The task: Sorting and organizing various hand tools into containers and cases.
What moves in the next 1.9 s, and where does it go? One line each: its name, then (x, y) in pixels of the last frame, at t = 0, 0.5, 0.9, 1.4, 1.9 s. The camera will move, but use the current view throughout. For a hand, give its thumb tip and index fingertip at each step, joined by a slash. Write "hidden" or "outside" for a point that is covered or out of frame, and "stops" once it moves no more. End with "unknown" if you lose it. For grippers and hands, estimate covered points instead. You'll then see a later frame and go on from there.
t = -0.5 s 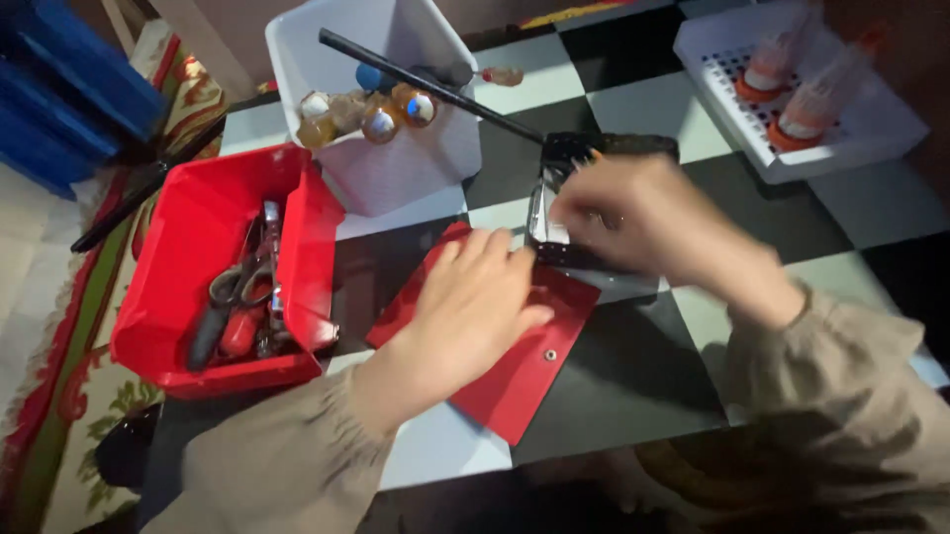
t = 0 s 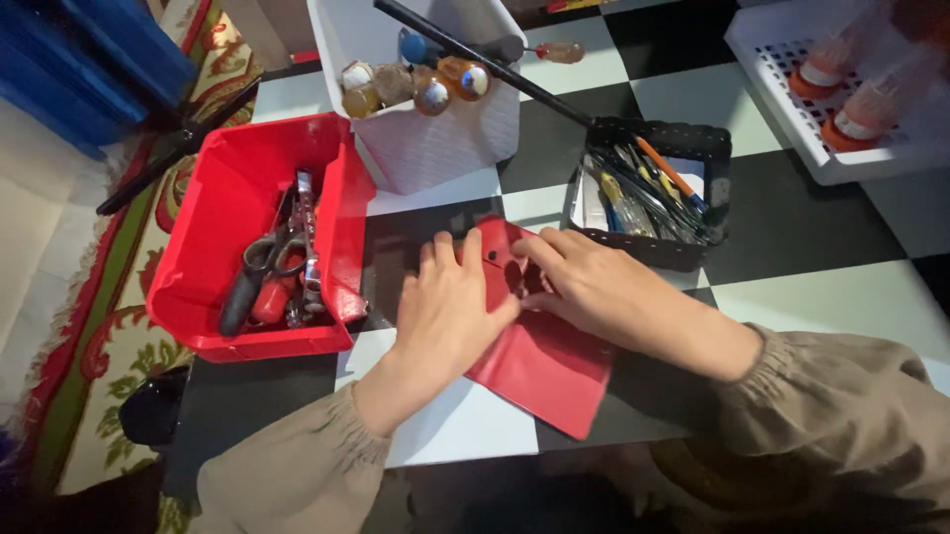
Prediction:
red folding tool case: (520, 329) (564, 328) (567, 316) (561, 321) (563, 332)
left hand: (513, 301)/(469, 231) (556, 295)/(489, 178) (541, 287)/(476, 198) (558, 287)/(477, 234) (503, 254)/(487, 249)
right hand: (526, 304)/(524, 261) (530, 270)/(531, 243) (538, 271)/(539, 257) (538, 267)/(532, 250) (534, 207)/(529, 186)

